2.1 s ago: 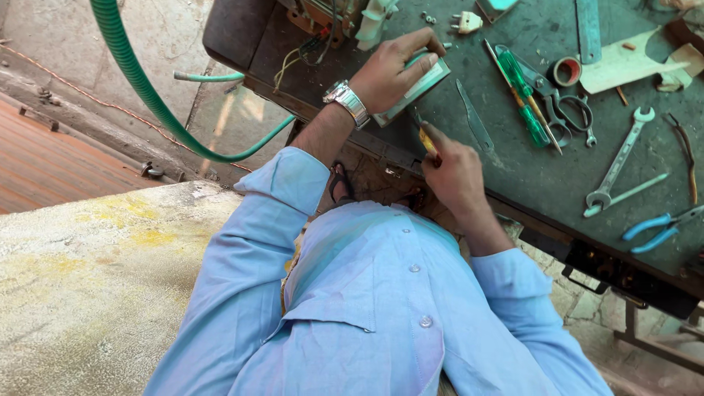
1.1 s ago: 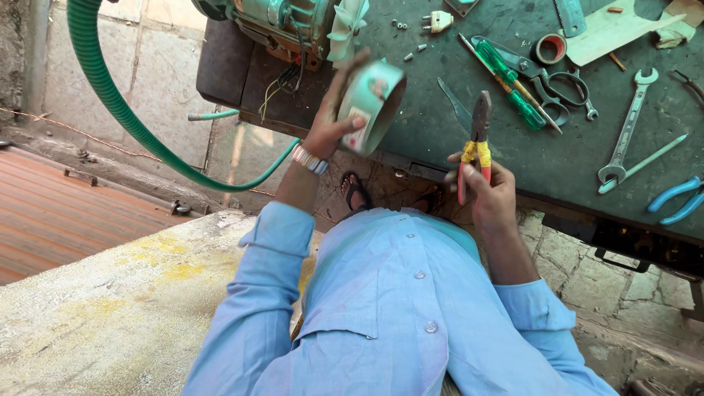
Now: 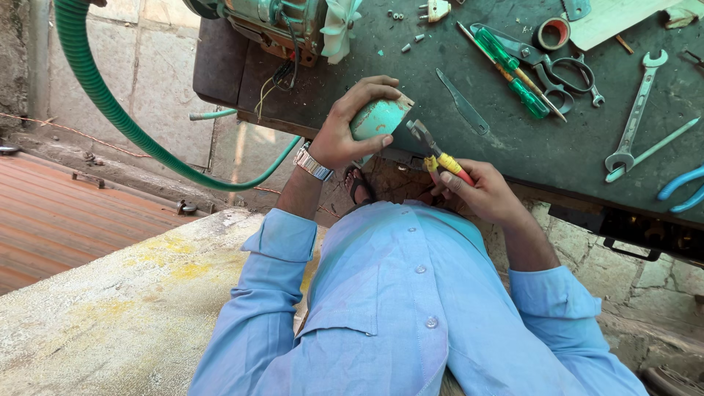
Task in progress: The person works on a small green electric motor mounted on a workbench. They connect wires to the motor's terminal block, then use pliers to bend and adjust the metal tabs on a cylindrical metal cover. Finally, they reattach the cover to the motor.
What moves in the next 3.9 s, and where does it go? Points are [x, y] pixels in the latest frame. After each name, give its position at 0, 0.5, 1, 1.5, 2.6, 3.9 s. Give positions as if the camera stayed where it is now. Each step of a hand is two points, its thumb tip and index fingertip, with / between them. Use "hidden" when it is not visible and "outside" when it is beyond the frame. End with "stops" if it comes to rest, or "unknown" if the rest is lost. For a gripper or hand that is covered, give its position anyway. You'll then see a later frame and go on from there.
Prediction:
green cylindrical metal fan cover: [381, 121] [390, 133] [394, 134] [396, 138] [394, 132] [389, 131]
pliers with red and yellow handles: [439, 158] [450, 158] [456, 164] [454, 169] [450, 171] [450, 156]
left hand: [390, 143]/[396, 97] [400, 158]/[411, 110] [402, 161]/[416, 111] [403, 165]/[420, 117] [397, 163]/[410, 115] [388, 147]/[400, 92]
right hand: [442, 177]/[434, 175] [456, 174]/[448, 178] [463, 180]/[454, 174] [447, 198]/[448, 190] [451, 191]/[443, 191] [455, 172]/[439, 168]

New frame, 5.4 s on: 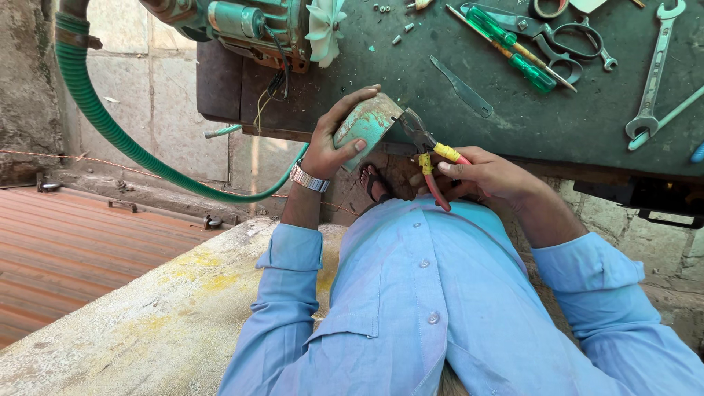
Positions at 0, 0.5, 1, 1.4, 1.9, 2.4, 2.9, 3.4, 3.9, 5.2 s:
green cylindrical metal fan cover: [367, 129] [369, 129] [371, 127] [368, 129] [367, 126] [371, 121] [377, 102] [383, 79] [389, 85] [409, 66]
pliers with red and yellow handles: [432, 153] [434, 150] [439, 156] [435, 152] [435, 152] [447, 145] [450, 134] [457, 135] [442, 149] [433, 124]
left hand: [364, 147]/[372, 91] [367, 148]/[374, 93] [368, 147]/[375, 94] [366, 146]/[372, 92] [365, 143]/[369, 91] [359, 126]/[368, 81] [364, 86]/[369, 59] [390, 71]/[394, 31] [402, 33]/[388, 31] [410, 42]/[417, 32]
right hand: [440, 165]/[422, 167] [439, 164]/[426, 167] [447, 169]/[429, 170] [434, 174]/[437, 180] [427, 174]/[434, 179] [448, 161]/[430, 150] [441, 156]/[438, 148] [449, 162]/[447, 140] [444, 163]/[443, 136] [436, 142]/[433, 107]

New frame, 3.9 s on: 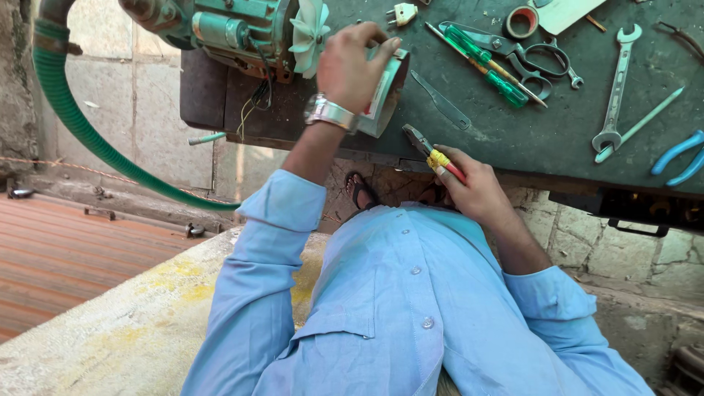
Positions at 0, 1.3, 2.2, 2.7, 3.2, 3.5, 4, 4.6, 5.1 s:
green cylindrical metal fan cover: [384, 93] [405, 76] [394, 78] [387, 87] [374, 86] [382, 88] [398, 117] [398, 121] [404, 115]
pliers with red and yellow handles: [437, 157] [428, 132] [457, 124] [454, 144] [449, 147] [458, 148] [452, 148] [432, 152] [424, 149]
left hand: [398, 42]/[383, 41] [406, 52]/[413, 42] [391, 51]/[414, 31] [390, 82]/[395, 36] [369, 78]/[362, 33] [394, 127]/[380, 52] [408, 96]/[412, 82] [409, 98]/[416, 91] [408, 105]/[418, 94]
right hand: [439, 171]/[437, 144] [431, 150]/[427, 115] [451, 154]/[465, 116] [442, 171]/[446, 150] [437, 174]/[442, 153] [445, 174]/[450, 155] [450, 173]/[457, 138] [440, 169]/[433, 135] [432, 165]/[429, 133]

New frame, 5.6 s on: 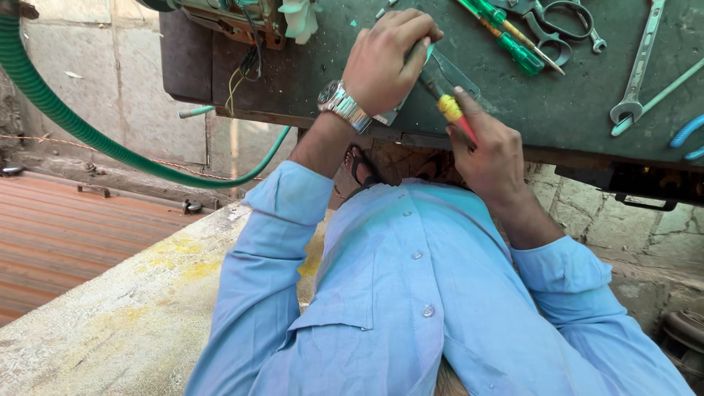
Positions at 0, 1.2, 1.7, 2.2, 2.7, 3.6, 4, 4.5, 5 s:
green cylindrical metal fan cover: [405, 84] [385, 95] [394, 62] [402, 87] [417, 97] [418, 101] [417, 99] [418, 84] [411, 72]
pliers with red and yellow handles: [449, 108] [481, 114] [512, 130] [459, 137] [458, 138] [460, 149] [457, 147] [462, 141] [452, 145]
left hand: [429, 42]/[434, 39] [379, 104]/[396, 31] [368, 89]/[365, 41] [399, 101]/[396, 63] [413, 114]/[417, 86] [410, 123]/[416, 94] [410, 120]/[415, 92] [406, 83]/[425, 57] [425, 66]/[421, 20]
right hand: [449, 132]/[458, 91] [471, 140]/[484, 132] [480, 150]/[483, 114] [453, 157]/[443, 145] [449, 157]/[446, 157] [447, 169]/[450, 172] [445, 163]/[444, 170] [460, 158]/[447, 146] [443, 162]/[440, 128]

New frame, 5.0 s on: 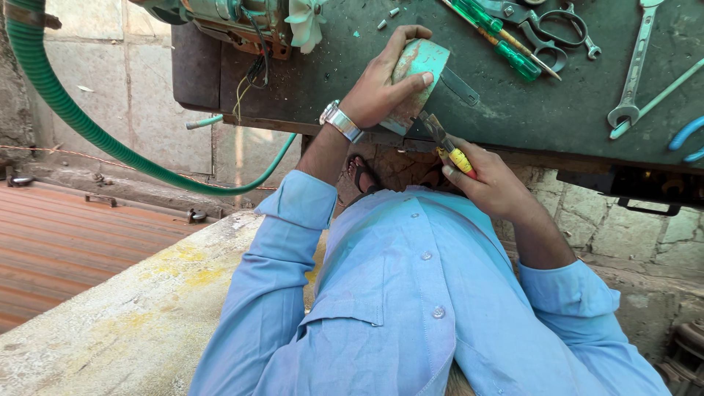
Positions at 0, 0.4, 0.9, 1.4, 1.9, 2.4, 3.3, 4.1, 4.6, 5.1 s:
green cylindrical metal fan cover: [415, 85] [412, 98] [411, 88] [414, 97] [422, 94] [425, 96] [414, 87] stops
pliers with red and yellow handles: [454, 155] [450, 150] [449, 141] [458, 140] [453, 145] [453, 148] [459, 134] [443, 140] [447, 140] [476, 129]
left hand: [428, 79]/[424, 36] [430, 57]/[419, 50] [419, 46]/[429, 39] [432, 65]/[441, 58] [443, 74]/[454, 61] [442, 75]/[455, 65] [433, 67]/[443, 59] [427, 66]/[439, 59] [424, 63]/[438, 59] [416, 51]/[433, 47]
right hand: [446, 172]/[442, 138] [439, 164]/[438, 134] [441, 159]/[434, 150] [446, 155]/[441, 145] [444, 161]/[449, 151] [443, 158]/[445, 147] [448, 148]/[442, 137] [434, 152]/[432, 131] [436, 152]/[433, 128] [469, 153]/[484, 85]

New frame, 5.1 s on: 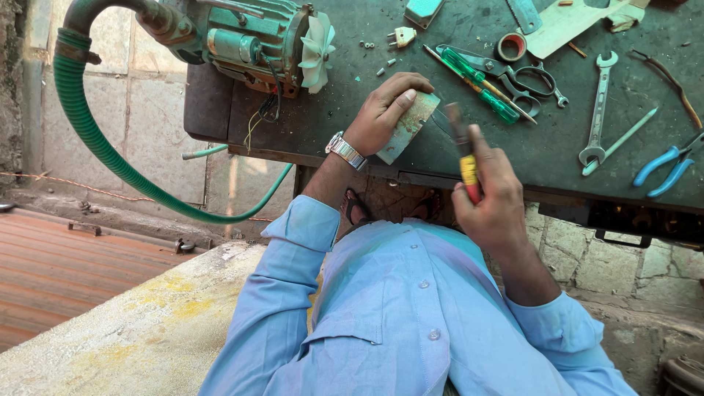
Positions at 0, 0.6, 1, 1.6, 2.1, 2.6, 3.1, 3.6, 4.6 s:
green cylindrical metal fan cover: [408, 124] [412, 125] [413, 126] [414, 130] [397, 127] [407, 135] [400, 116] stops
pliers with red and yellow handles: [468, 165] [459, 172] [458, 172] [453, 178] [482, 179] [482, 179] [492, 178] [480, 178] [476, 180]
left hand: [412, 94]/[428, 90] [416, 94]/[426, 91] [418, 93]/[428, 88] [418, 97]/[426, 91] [391, 103]/[410, 92] [411, 141]/[403, 87] [418, 169]/[403, 86] [410, 158]/[395, 97] [346, 142]/[344, 141]
right hand: [461, 186]/[474, 126] [456, 192]/[457, 143] [460, 190]/[459, 140] [458, 196]/[454, 143] [481, 207]/[488, 154] [482, 207]/[485, 155] [489, 205]/[495, 155] [482, 204]/[484, 157] [478, 207]/[476, 159]

